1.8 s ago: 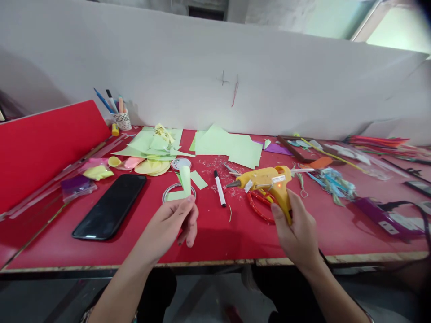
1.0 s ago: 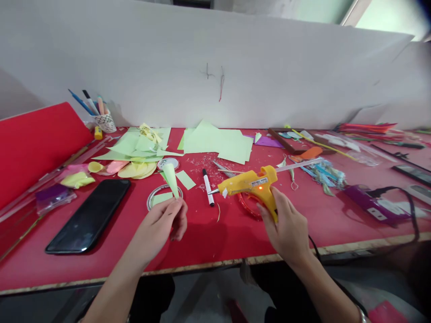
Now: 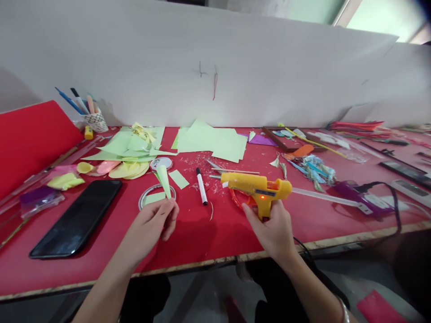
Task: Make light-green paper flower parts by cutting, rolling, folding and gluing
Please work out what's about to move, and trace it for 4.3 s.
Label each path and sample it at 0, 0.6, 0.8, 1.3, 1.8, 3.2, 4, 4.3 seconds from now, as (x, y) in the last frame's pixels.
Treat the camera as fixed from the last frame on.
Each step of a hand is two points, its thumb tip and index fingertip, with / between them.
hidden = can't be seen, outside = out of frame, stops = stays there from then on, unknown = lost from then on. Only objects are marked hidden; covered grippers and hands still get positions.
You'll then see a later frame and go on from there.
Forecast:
yellow hot glue gun: (259, 188) (254, 189) (255, 190) (256, 195) (259, 192) (258, 193) (256, 190) (256, 190)
light-green paper cone: (164, 179) (165, 180) (166, 181) (171, 184) (173, 187) (182, 188) stops
left hand: (175, 199)/(172, 221) (175, 199)/(172, 223) (175, 198)/(173, 222) (184, 203)/(179, 226) (187, 205)/(181, 230) (192, 209)/(187, 234) stops
right hand: (247, 204)/(255, 207) (247, 205)/(252, 208) (249, 205)/(253, 209) (240, 210)/(252, 222) (243, 210)/(254, 213) (247, 218)/(252, 218) (244, 217)/(248, 215) (244, 218)/(248, 215)

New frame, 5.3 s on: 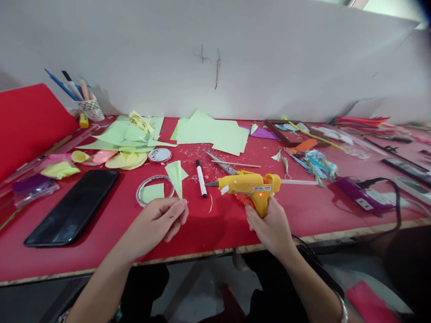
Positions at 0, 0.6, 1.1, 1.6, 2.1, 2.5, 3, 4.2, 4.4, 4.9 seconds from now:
yellow hot glue gun: (255, 186) (254, 185) (254, 178) (267, 175) (247, 186) (235, 193) (232, 194) (245, 187) (244, 188) (240, 188)
light-green paper cone: (175, 177) (177, 178) (179, 177) (182, 189) (179, 195) stops
left hand: (186, 201)/(180, 225) (186, 201)/(174, 227) (188, 201)/(177, 226) (189, 204)/(177, 226) (235, 206)/(231, 239) (228, 198)/(239, 235) (223, 200)/(236, 234) (217, 199)/(225, 225) (226, 197)/(233, 224) (227, 197)/(230, 226)
right hand: (246, 205)/(252, 206) (241, 201)/(253, 203) (248, 197)/(252, 198) (251, 192)/(258, 201) (241, 202)/(240, 201) (235, 212)/(232, 204) (235, 213)/(231, 201) (239, 203)/(239, 200) stops

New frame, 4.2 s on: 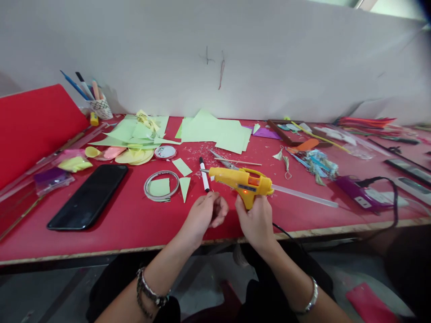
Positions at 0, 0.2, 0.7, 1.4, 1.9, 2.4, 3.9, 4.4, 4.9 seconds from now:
yellow hot glue gun: (245, 182) (245, 183) (241, 183) (253, 180) (256, 175) (258, 176) (262, 172) (286, 158) (304, 149)
light-green paper cone: (185, 187) (185, 187) (185, 187) (185, 187) (184, 180) (183, 176) (191, 173) stops
left hand: (219, 192)/(226, 215) (227, 190)/(233, 215) (228, 190)/(230, 216) (209, 181)/(217, 199) (195, 179)/(197, 191) (207, 194)/(206, 189) (188, 181)/(184, 181) (183, 182)/(179, 182) (189, 182)/(183, 181)
right hand: (239, 196)/(240, 194) (239, 196)/(240, 193) (237, 197)/(239, 195) (234, 196)/(246, 198) (247, 194)/(252, 194) (240, 194)/(253, 192) (251, 189)/(260, 188) unknown

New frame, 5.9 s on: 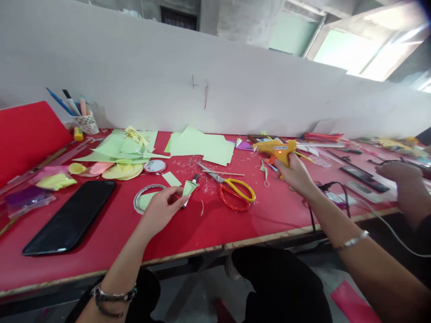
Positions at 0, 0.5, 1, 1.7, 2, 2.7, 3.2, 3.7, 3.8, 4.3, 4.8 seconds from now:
yellow hot glue gun: (277, 149) (242, 165) (241, 182) (239, 188) (239, 189) (243, 185) (243, 186) (245, 185) (246, 185) (245, 185) (259, 174)
left hand: (189, 196)/(185, 197) (183, 195)/(182, 189) (189, 195)/(191, 189) (192, 198)/(193, 188) (193, 200)/(193, 189) (193, 199)/(193, 189) (191, 196)/(194, 191) (191, 195)/(192, 192) (191, 196)/(191, 193) (190, 197)/(192, 193) (188, 193)/(187, 193)
right hand: (275, 160)/(276, 159) (238, 182)/(239, 184) (225, 200)/(241, 197) (224, 205)/(240, 203) (227, 204)/(239, 202) (234, 201)/(244, 201) (235, 204)/(243, 202) (238, 203)/(245, 203) (239, 202)/(247, 203) (237, 202)/(244, 201) (248, 189)/(258, 188)

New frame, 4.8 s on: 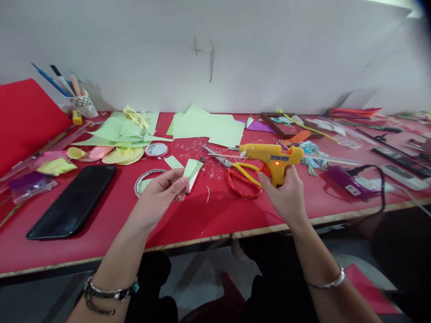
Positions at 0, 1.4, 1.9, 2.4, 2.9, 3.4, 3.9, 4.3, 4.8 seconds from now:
yellow hot glue gun: (274, 155) (273, 141) stops
light-green paper cone: (192, 170) (185, 163) (189, 164) (213, 183) (215, 187) (215, 186) (216, 186) stops
left hand: (188, 179)/(189, 178) (187, 173)/(186, 180) (190, 175)/(193, 187) (212, 194)/(206, 201) (212, 196)/(207, 206) (210, 196)/(206, 206) (212, 196)/(207, 204) (213, 197)/(208, 205) (216, 196)/(209, 213)
right hand: (259, 173)/(272, 172) (269, 157)/(278, 149) (257, 177)/(252, 171) (224, 197)/(223, 175) (222, 195)/(224, 188) (224, 189)/(226, 186) (228, 187)/(229, 186) (230, 186)/(231, 187) (221, 191)/(226, 183)

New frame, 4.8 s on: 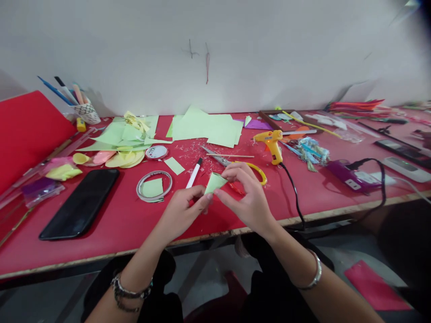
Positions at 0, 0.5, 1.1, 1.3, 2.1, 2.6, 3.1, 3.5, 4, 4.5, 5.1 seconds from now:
left hand: (213, 194)/(206, 211) (213, 193)/(208, 213) (216, 195)/(214, 217) (215, 193)/(213, 217) (215, 193)/(209, 213) (211, 194)/(204, 208) (212, 194)/(202, 203) (213, 195)/(203, 204) (212, 195)/(203, 203) (210, 193)/(202, 204) (214, 194)/(210, 216)
right hand: (217, 189)/(221, 182) (224, 182)/(220, 179) (224, 182)/(227, 170) (231, 179)/(228, 170) (220, 189)/(221, 182) (219, 191)/(221, 185) (218, 191)/(218, 189) (220, 190)/(221, 188) (222, 189)/(223, 181) (220, 189)/(226, 172) (218, 190)/(216, 181)

